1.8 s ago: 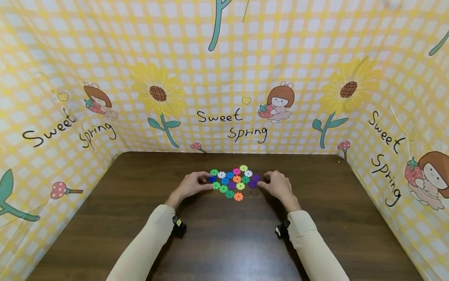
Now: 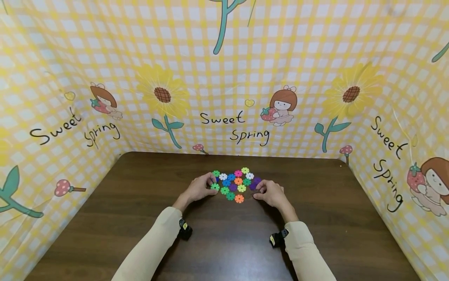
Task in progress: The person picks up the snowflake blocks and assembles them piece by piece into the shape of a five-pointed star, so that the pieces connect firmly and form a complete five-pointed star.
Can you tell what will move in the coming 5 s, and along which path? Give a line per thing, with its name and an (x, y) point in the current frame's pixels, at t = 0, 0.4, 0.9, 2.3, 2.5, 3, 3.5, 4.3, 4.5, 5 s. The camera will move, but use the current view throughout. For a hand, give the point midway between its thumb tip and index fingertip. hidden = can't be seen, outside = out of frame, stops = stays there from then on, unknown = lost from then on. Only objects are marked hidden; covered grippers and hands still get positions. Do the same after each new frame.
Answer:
light green snowflake block: (215, 187) (216, 189) (219, 190) (229, 195) (230, 195) (231, 194) (232, 194) (230, 196) (230, 196) (224, 198)
brown snowflake block: (255, 193) (254, 192) (247, 190) (236, 191) (236, 191) (235, 189) (235, 190) (233, 190) (232, 191) (226, 192)
left hand: (210, 186) (210, 188) (212, 191) (221, 193) (222, 193) (223, 192) (225, 191) (222, 193) (221, 194) (216, 195)
right hand: (248, 192) (245, 192) (239, 192) (229, 191) (228, 191) (229, 190) (230, 190) (226, 190) (226, 192) (228, 197)

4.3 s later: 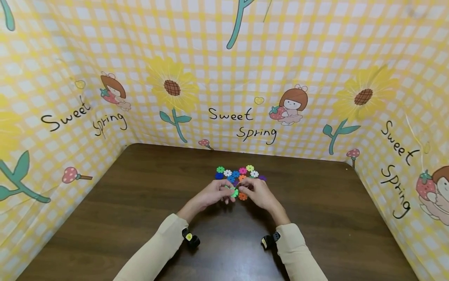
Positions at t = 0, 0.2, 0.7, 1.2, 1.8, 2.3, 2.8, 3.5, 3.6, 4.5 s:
orange snowflake block: (243, 196) (243, 196) (243, 196) (243, 196) (242, 194) (238, 193) (238, 191) (238, 190) stops
right hand: (231, 187) (231, 189) (232, 194) (234, 197) (232, 198) (231, 193) (232, 192) (232, 189) stops

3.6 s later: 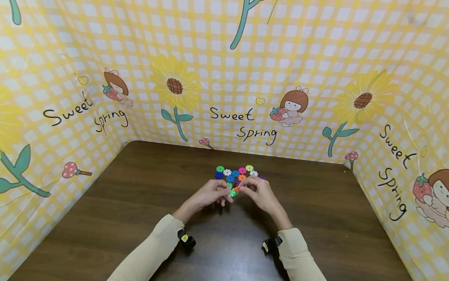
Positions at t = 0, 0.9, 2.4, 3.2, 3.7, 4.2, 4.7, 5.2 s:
light green snowflake block: (233, 194) (231, 190) (230, 190) (231, 191) (246, 189) (267, 187) (278, 184) (277, 185)
brown snowflake block: (234, 187) (233, 183) (231, 183) (233, 184) (251, 182) (272, 182) (284, 181) hidden
orange snowflake block: (237, 189) (236, 186) (235, 186) (235, 188) (252, 187) (273, 186) (284, 184) (282, 184)
left hand: (223, 189) (223, 186) (222, 187) (221, 189) (217, 192) (210, 177) (211, 173) (212, 174)
right hand: (232, 187) (231, 185) (229, 184) (228, 186) (246, 185) (264, 184) (275, 183) (270, 179)

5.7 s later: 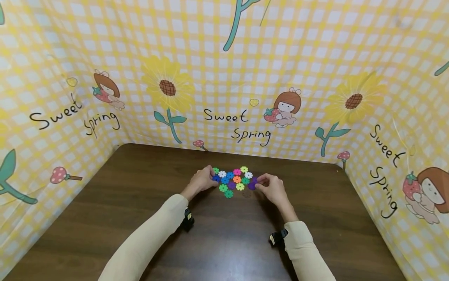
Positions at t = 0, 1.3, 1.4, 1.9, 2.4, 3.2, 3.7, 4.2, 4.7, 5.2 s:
dark blue snowflake block: (216, 179) (233, 187) (234, 188) (233, 189) (233, 189) (233, 188) (232, 190) (225, 191) stops
brown snowflake block: (248, 194) (244, 190) (243, 189) (240, 187) (239, 185) (237, 185) (234, 184) (228, 185) stops
left hand: (209, 179) (225, 186) (226, 187) (225, 188) (225, 187) (226, 185) (225, 188) (218, 189) stops
right hand: (249, 183) (236, 189) (235, 187) (235, 186) (233, 182) (232, 182) (228, 181) (222, 188) (221, 195) (224, 196)

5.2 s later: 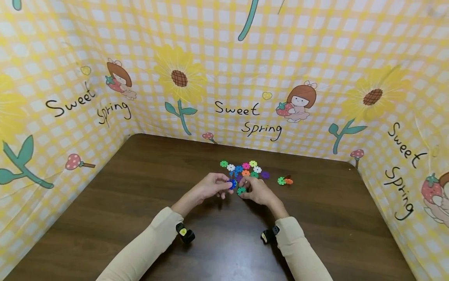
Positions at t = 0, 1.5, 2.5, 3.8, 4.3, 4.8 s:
dark green snowflake block: (241, 190) (243, 182) (245, 180) (246, 184) (253, 180) (248, 182)
left hand: (224, 183) (229, 185) (232, 182) stops
right hand: (232, 190) (236, 181) (237, 179) (239, 184) (246, 180) (242, 182)

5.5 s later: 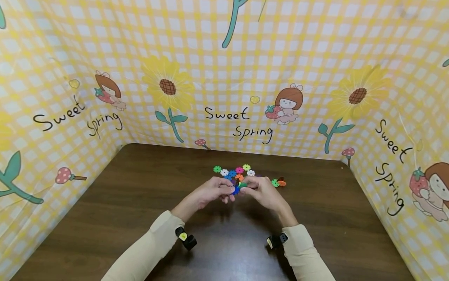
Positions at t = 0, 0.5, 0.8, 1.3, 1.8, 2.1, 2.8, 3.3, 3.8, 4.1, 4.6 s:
dark blue snowflake block: (236, 190) (239, 191) (243, 189) (264, 194) (275, 191) (277, 187) (277, 186) hidden hidden hidden (278, 186)
brown snowflake block: (236, 183) (240, 184) (246, 181) (267, 187) hidden hidden hidden hidden hidden hidden hidden
dark green snowflake block: (242, 186) (243, 185) (249, 185) (269, 189) (281, 188) stops
light green snowflake block: (217, 169) (217, 169) (217, 169) (217, 169) (217, 169) (216, 169) (212, 175) (211, 182) (213, 186) (217, 190) (221, 189)
left hand: (228, 189) (230, 190) (230, 190) (222, 188) (211, 169) (212, 169) (208, 175) (208, 184) (210, 188) (214, 193) (217, 193)
right hand: (232, 188) (235, 189) (241, 187) (262, 191) (274, 188) (276, 186) (273, 183) (253, 180) (244, 182) (244, 185) (240, 187)

